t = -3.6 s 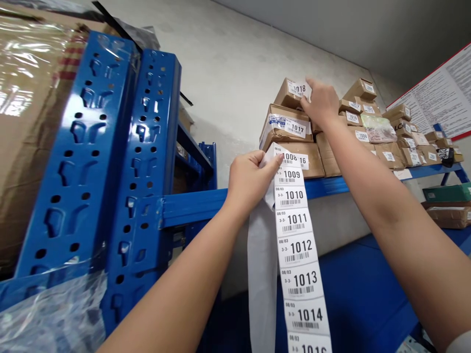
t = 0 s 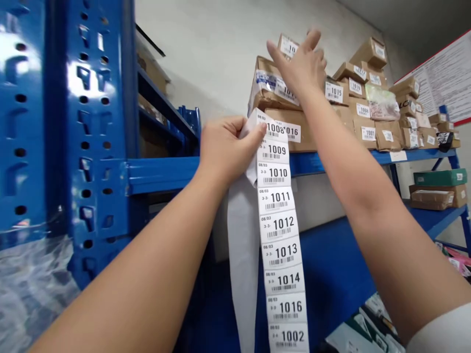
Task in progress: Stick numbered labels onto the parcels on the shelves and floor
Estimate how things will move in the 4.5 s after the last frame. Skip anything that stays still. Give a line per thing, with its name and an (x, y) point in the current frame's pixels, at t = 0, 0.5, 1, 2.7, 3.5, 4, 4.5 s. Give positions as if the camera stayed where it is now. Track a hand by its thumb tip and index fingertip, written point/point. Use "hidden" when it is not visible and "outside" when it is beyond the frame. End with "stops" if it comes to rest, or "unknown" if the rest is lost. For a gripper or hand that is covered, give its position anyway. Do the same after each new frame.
strip of numbered labels: (282, 230) (401, 300) outside outside outside outside outside
small cardboard box labelled 1018: (288, 51) (369, 45) hidden hidden hidden hidden hidden
left hand: (265, 128)/(245, 148) (384, 194)/(375, 217) outside outside outside outside outside
right hand: (272, 46)/(310, 37) (397, 207)/(377, 203) outside outside outside outside outside

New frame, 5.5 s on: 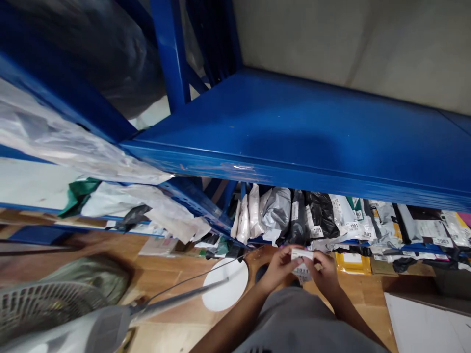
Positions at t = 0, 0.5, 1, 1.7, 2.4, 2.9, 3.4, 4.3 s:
strip of numbered labels: (302, 266) (301, 255) (303, 256) (280, 267) (286, 250) (287, 244) (289, 245) (291, 249)
left hand: (299, 258)/(300, 252) (297, 236)/(298, 242) (299, 237)/(298, 247) (278, 249)/(281, 251) (281, 227)/(283, 235) (275, 227)/(282, 231) unknown
right hand: (305, 259)/(306, 266) (299, 235)/(297, 238) (302, 233)/(301, 237) (284, 224)/(274, 224) (298, 225)/(286, 225) (298, 222)/(288, 224) (281, 218)/(290, 224) (285, 218)/(291, 223)

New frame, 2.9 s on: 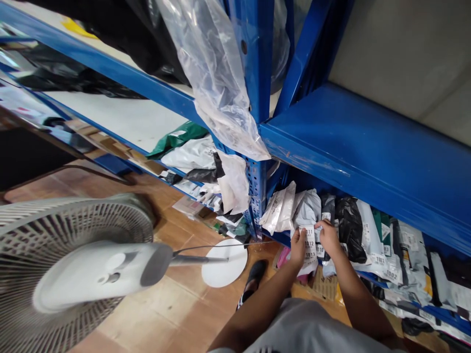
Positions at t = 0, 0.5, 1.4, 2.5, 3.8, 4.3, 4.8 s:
strip of numbered labels: (308, 249) (309, 251) (311, 256) (293, 246) (288, 234) (294, 238) (293, 239)
right hand: (323, 232)/(313, 230) (308, 222)/(314, 231) (311, 223)/(315, 231) (294, 222)/(294, 223) (292, 213)/(283, 207) (289, 214)/(289, 215) (292, 211)/(289, 214)

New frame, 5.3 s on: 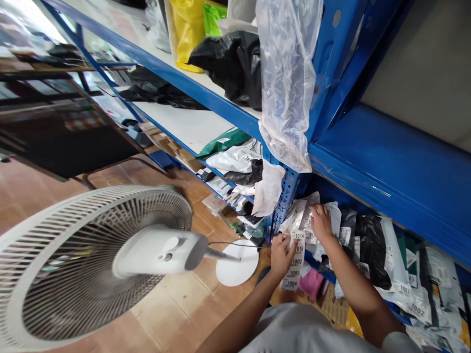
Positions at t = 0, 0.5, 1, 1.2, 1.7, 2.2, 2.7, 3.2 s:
strip of numbered labels: (294, 262) (293, 247) (292, 244) (291, 246) (290, 246) (283, 248) stops
left hand: (299, 240)/(295, 248) (294, 236)/(294, 235) (294, 228)/(291, 238) (293, 229)/(291, 237) (291, 232)/(289, 242) (286, 239)/(285, 241) (287, 231)/(287, 234) (287, 226)/(286, 235)
right hand: (311, 218)/(304, 210) (301, 224)/(295, 224) (294, 229)/(295, 228) (294, 229)/(295, 228) (294, 229)/(294, 229) (293, 227)/(287, 222) (293, 228)/(290, 227) (291, 226)/(290, 229)

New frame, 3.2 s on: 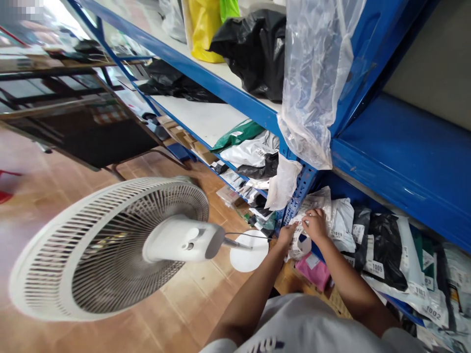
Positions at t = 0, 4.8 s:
right hand: (302, 220)/(301, 223) outside

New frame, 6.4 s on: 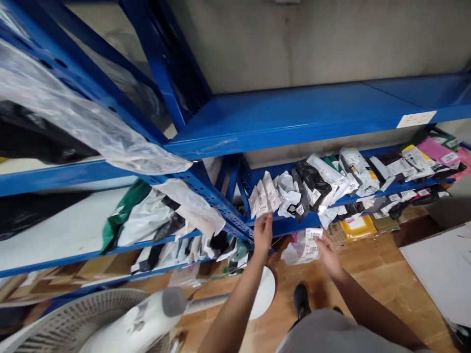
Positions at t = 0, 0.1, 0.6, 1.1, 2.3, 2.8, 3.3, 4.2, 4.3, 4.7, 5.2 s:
strip of numbered labels: (309, 247) (324, 253) (305, 248) (285, 243) (287, 244) (299, 248) (315, 268) (360, 270) (372, 271) (424, 272) (395, 230)
left hand: (271, 213)/(275, 214) (271, 198)/(262, 196) (274, 190)/(260, 188) (266, 207)/(258, 193) (262, 202)/(253, 200) unknown
right hand: (313, 237)/(309, 235) (329, 242)/(324, 240) (298, 226)/(294, 233) (267, 194)/(270, 190) (271, 210)/(277, 201) (297, 230)/(298, 228) (311, 244)/(311, 243) (368, 263)/(361, 265) (381, 265)/(371, 262) (440, 267)/(423, 267) (396, 217)/(391, 228)

